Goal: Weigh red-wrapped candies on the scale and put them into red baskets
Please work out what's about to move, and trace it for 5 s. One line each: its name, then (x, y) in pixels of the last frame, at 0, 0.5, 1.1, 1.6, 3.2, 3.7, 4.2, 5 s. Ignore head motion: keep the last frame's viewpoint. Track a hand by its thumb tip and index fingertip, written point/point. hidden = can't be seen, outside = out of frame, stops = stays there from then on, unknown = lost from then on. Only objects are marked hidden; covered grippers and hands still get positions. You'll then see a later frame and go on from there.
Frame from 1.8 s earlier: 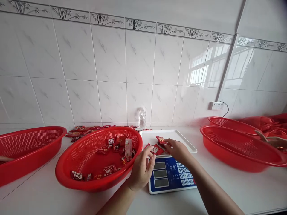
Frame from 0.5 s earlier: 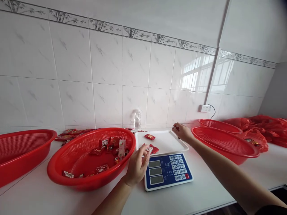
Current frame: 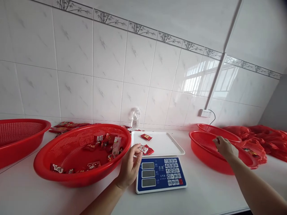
red perforated basket: (84, 153) (84, 153) (84, 153) (84, 153) (84, 153) (84, 153) (90, 158) (99, 156)
red candy with gold label: (146, 137) (146, 137) (138, 142) (144, 142) hidden hidden hidden hidden
left hand: (141, 154)/(142, 146) (140, 154)/(141, 146) (139, 156)/(140, 146) (140, 157)/(142, 147) (143, 159)/(144, 150) (118, 171)/(119, 158) (81, 213)/(98, 197) (110, 165)/(114, 153)
right hand: (214, 138)/(214, 140) (188, 133)/(189, 130) (138, 145)/(139, 139) (142, 143)/(144, 141) unknown

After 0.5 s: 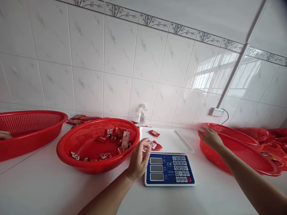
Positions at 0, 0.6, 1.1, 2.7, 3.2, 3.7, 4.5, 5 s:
red perforated basket: (99, 145) (99, 145) (99, 145) (99, 145) (99, 145) (102, 147) (111, 146) (111, 146)
red candy with gold label: (154, 133) (148, 136) (154, 136) hidden hidden hidden hidden hidden
left hand: (149, 148)/(150, 140) (148, 150)/(149, 140) (149, 151)/(151, 142) (152, 153)/(153, 144) (128, 162)/(129, 150) (96, 195)/(110, 183) (120, 156)/(123, 145) (113, 154)/(117, 152)
right hand: (198, 131)/(198, 128) (146, 139)/(146, 133) (150, 138)/(151, 136) unknown

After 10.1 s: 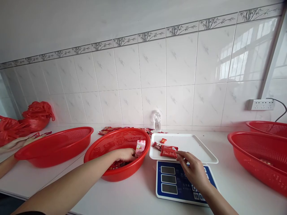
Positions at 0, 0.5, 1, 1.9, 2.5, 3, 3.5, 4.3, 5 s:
long pink and white packet: (140, 148) (141, 148) (134, 136) (167, 131) (176, 144) stops
left hand: (137, 162)/(136, 163) (136, 159)/(134, 161) (137, 144)/(134, 147) (163, 139)/(161, 141) (164, 146)/(168, 144) (155, 140)/(155, 137) (158, 145)/(158, 144) (176, 144)/(172, 141) (155, 151)/(158, 146)
right hand: (179, 156)/(175, 155) (178, 157)/(175, 155) (179, 157)/(175, 155) (183, 152)/(179, 151) (184, 152)/(180, 150) (184, 152)/(180, 150) (183, 153)/(180, 151) (185, 151)/(181, 149) (181, 150)/(178, 147)

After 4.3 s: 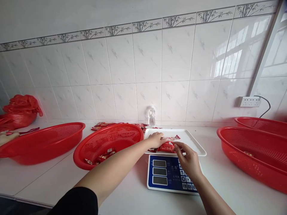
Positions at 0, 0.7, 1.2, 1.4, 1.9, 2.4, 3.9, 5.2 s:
large red snack packet: (167, 147) (167, 147) (157, 143) (154, 142) (155, 138) (171, 124) hidden hidden
long pink and white packet: (172, 139) (172, 139) (172, 139) (170, 134) (172, 135) (168, 121) hidden hidden
dark red packet with white lettering: (153, 149) (145, 142) (145, 142) (145, 142) (145, 142) (145, 142) (149, 145) hidden
left hand: (168, 139)/(165, 137) (146, 147)/(149, 142) (144, 145)/(145, 138) (145, 143)/(147, 138) (148, 144)/(149, 137) (147, 145)/(148, 138) (147, 147)/(149, 141) (150, 151)/(151, 144)
right hand: (176, 146)/(173, 144) (172, 145)/(170, 142) (149, 148)/(151, 135) (149, 145)/(151, 133) (152, 139)/(155, 135) (166, 119)/(169, 117) (152, 142)/(152, 135) unknown

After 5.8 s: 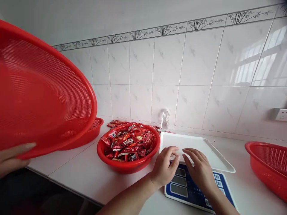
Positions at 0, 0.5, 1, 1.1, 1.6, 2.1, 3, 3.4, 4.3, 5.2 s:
handful of red-wrapped candies: hidden hidden hidden (144, 137) (167, 132) (180, 148) (178, 147) (178, 147) (180, 145) (184, 145)
left hand: (179, 158)/(180, 151) (149, 144)/(150, 135) (139, 142)/(144, 141) (141, 139)/(144, 138) (162, 134)/(167, 133) (178, 143)/(180, 138) (150, 142)/(147, 137) (152, 133)/(152, 132) (199, 141)/(193, 139) (184, 142)/(182, 138)
right hand: (184, 156)/(182, 151) (191, 156)/(187, 153) (189, 156)/(186, 153) (189, 156)/(185, 153) (190, 155)/(186, 153) (192, 152)/(188, 149) (193, 152)/(188, 150) (193, 152)/(188, 150) (206, 146)/(200, 143) (198, 148)/(193, 147)

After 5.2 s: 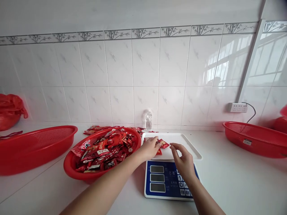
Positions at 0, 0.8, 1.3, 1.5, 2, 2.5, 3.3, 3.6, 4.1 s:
handful of red-wrapped candies: (161, 146) (146, 145) (147, 144) (150, 133) (224, 133) hidden hidden hidden hidden
small red and white candy: hidden hidden hidden hidden hidden hidden hidden (130, 150) (142, 129)
left hand: (161, 143)/(160, 139) (134, 151)/(135, 139) (137, 151)/(137, 141) (137, 151)/(138, 142) (142, 152)/(143, 143) (144, 155)/(145, 145) (125, 164)/(133, 154) (128, 157)/(131, 154) (145, 132)/(145, 132)
right hand: (173, 147)/(169, 146) (146, 150)/(146, 140) (147, 145)/(148, 141) (153, 136)/(154, 133) (222, 134)/(228, 134) unknown

